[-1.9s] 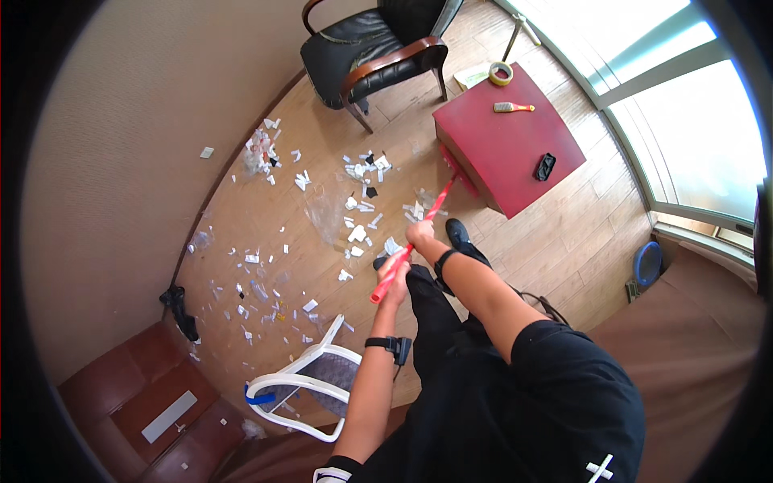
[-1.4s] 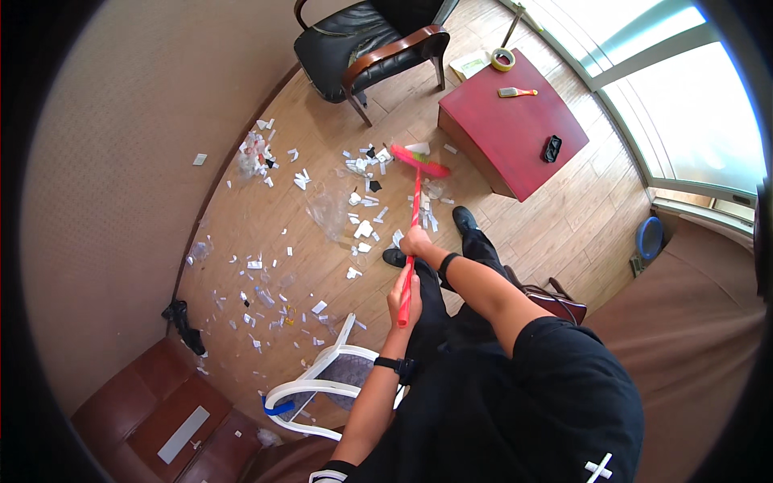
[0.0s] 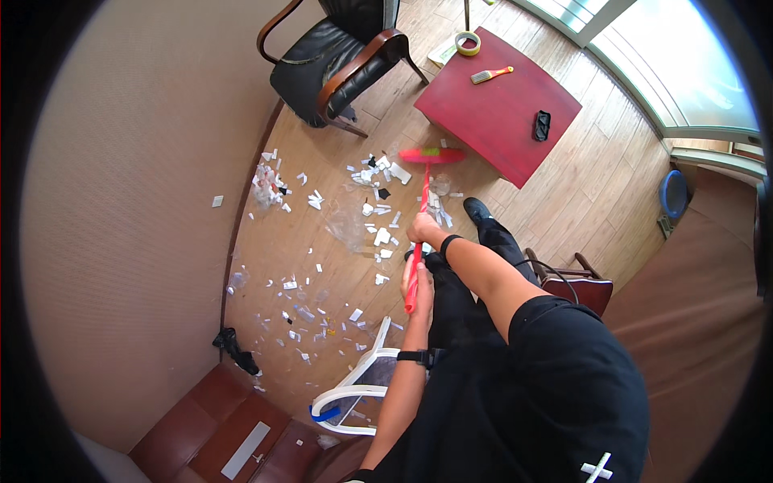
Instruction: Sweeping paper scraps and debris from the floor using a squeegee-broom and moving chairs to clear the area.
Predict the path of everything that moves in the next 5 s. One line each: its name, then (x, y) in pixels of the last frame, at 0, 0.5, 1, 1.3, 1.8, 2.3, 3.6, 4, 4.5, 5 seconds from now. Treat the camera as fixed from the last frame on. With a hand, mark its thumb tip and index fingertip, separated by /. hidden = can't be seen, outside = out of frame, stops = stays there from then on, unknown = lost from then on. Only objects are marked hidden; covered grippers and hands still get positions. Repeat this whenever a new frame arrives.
red broom with pink head: (424, 203) (429, 194) (429, 205) (430, 201) (366, 190) (336, 190) (319, 192) (316, 193) (317, 182) (318, 177)
left hand: (421, 263)/(414, 255) (451, 259)/(435, 246) (449, 276)/(446, 266) (439, 264)/(435, 253) (384, 237)/(382, 228) (348, 216)/(347, 208) (329, 212)/(330, 207) (323, 206)/(323, 200) (319, 202)/(320, 197) (320, 194)/(321, 190)
right hand: (421, 242)/(424, 236) (426, 219)/(432, 209) (420, 233)/(426, 227) (418, 231)/(428, 226) (410, 218)/(418, 216) (421, 179)/(432, 177) (417, 172)/(426, 169) (425, 167)/(435, 164) (425, 154)/(434, 154) (424, 145)/(434, 144)

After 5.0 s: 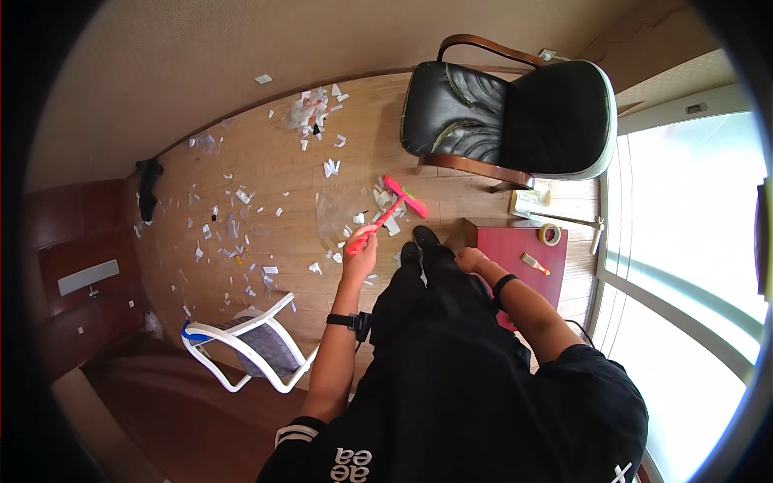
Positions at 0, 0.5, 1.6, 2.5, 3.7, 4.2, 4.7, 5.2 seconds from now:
red broom with pink head: (384, 219) (388, 213) (380, 218) (365, 224) (373, 231) (355, 222) (353, 226) (365, 243)
left hand: (374, 234)/(376, 228) (378, 225)/(380, 220) (371, 236)/(374, 231) (364, 230)/(367, 226) (372, 237)/(374, 236) (360, 219)/(362, 219) (362, 226)/(363, 222) (361, 249)/(363, 248)
right hand: (457, 256)/(461, 259) (457, 251)/(461, 253) (456, 244)/(461, 247) (462, 258)/(465, 257) (478, 275)/(483, 280) (468, 265)/(473, 264) (467, 269)/(474, 267) (460, 300)/(464, 297)

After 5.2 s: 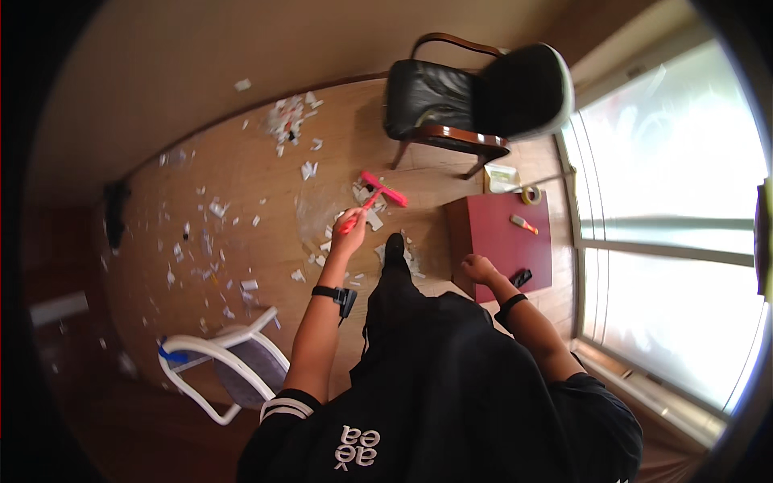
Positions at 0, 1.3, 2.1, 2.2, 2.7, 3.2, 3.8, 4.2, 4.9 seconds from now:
red broom with pink head: (367, 205) (424, 311) (324, 276) (318, 273) (353, 269) (388, 245) (388, 207) (349, 215) (334, 212)
left hand: (365, 211)/(365, 213) (397, 315)/(400, 315) (289, 280)/(294, 281) (283, 278)/(289, 278) (310, 275)/(317, 272) (359, 255)/(363, 254) (361, 226)/(362, 222) (321, 244)/(322, 237) (365, 245)/(356, 224)
right hand: (463, 262)/(466, 262) (446, 361)/(444, 362) (398, 354)/(398, 353) (402, 354)/(402, 355) (415, 325)/(412, 324) (381, 243)/(371, 254) (362, 216)/(363, 222) (323, 240)/(327, 245) (332, 232)/(335, 231)

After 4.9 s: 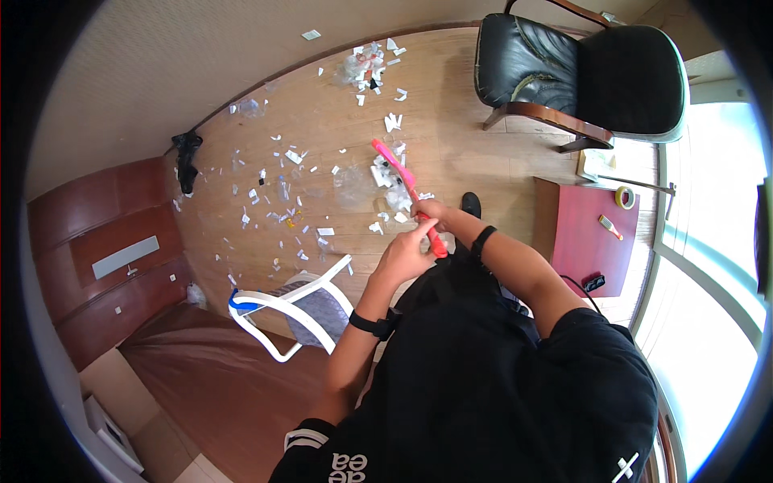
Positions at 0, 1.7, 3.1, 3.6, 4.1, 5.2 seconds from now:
red broom with pink head: (414, 199) (392, 280) (366, 268) (401, 320) (399, 337) (326, 281)
left hand: (443, 247)/(436, 222) (372, 300)/(376, 295) (385, 267)/(399, 268) (413, 296)/(417, 293) (408, 307)/(409, 306) (336, 251)/(338, 249)
right hand: (412, 213)/(415, 213) (407, 282)/(408, 280) (389, 290)/(391, 289) (400, 322)/(403, 318) (380, 339)/(383, 340) (329, 304)/(334, 305)

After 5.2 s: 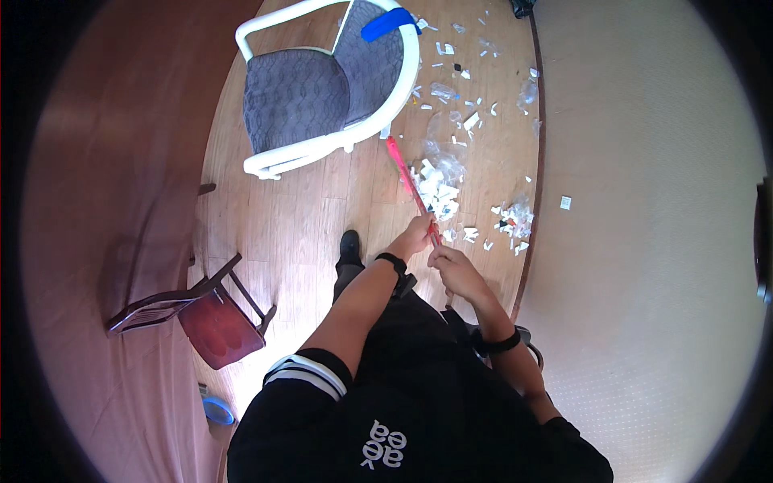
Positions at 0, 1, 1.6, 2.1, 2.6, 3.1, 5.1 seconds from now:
red broom with pink head: (423, 213) (469, 202) (512, 172) (490, 182) (488, 190) (489, 158) (417, 182)
white chair with grey cushion: (320, 91) (320, 91) (320, 91) (320, 91) (320, 91) (309, 76) (251, 178)
left hand: (436, 216)/(436, 219) (469, 206)/(474, 210) (494, 171)/(498, 173) (477, 203)/(475, 216) (411, 152)/(402, 153) (396, 89)/(367, 68) (273, 273)/(263, 258)
right hand: (439, 261)/(435, 266) (479, 211)/(472, 215) (491, 191)/(487, 186) (494, 215)/(487, 217) (479, 206)/(479, 209) (487, 189)/(487, 196) (427, 205)/(428, 210)

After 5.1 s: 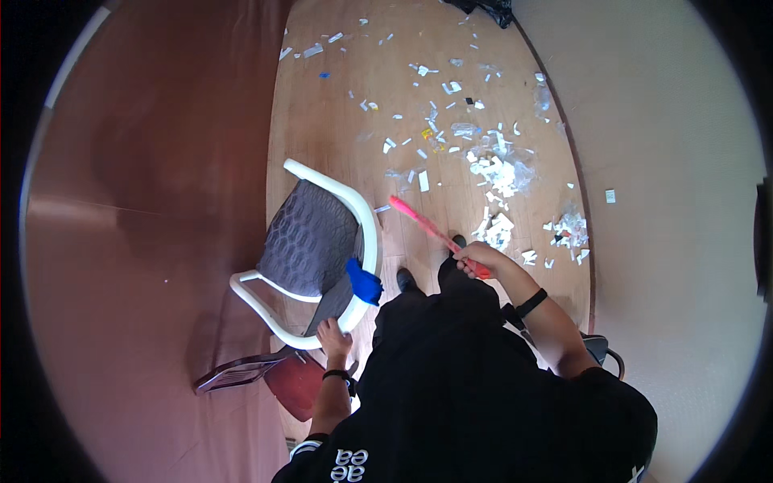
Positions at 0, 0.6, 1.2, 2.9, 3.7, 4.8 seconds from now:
red broom with pink head: (443, 238) (416, 200) (435, 144) (389, 116) (414, 69) (466, 166)
left hand: (344, 333)/(334, 322) (352, 269)/(343, 262) (431, 134)/(442, 139) (397, 124)/(405, 123) (426, 85)/(423, 86) (462, 154)/(456, 157)
right hand: (456, 256)/(458, 260) (419, 193)/(422, 195) (435, 129)/(439, 129) (405, 90)/(405, 95) (430, 42)/(427, 44) (454, 161)/(443, 167)

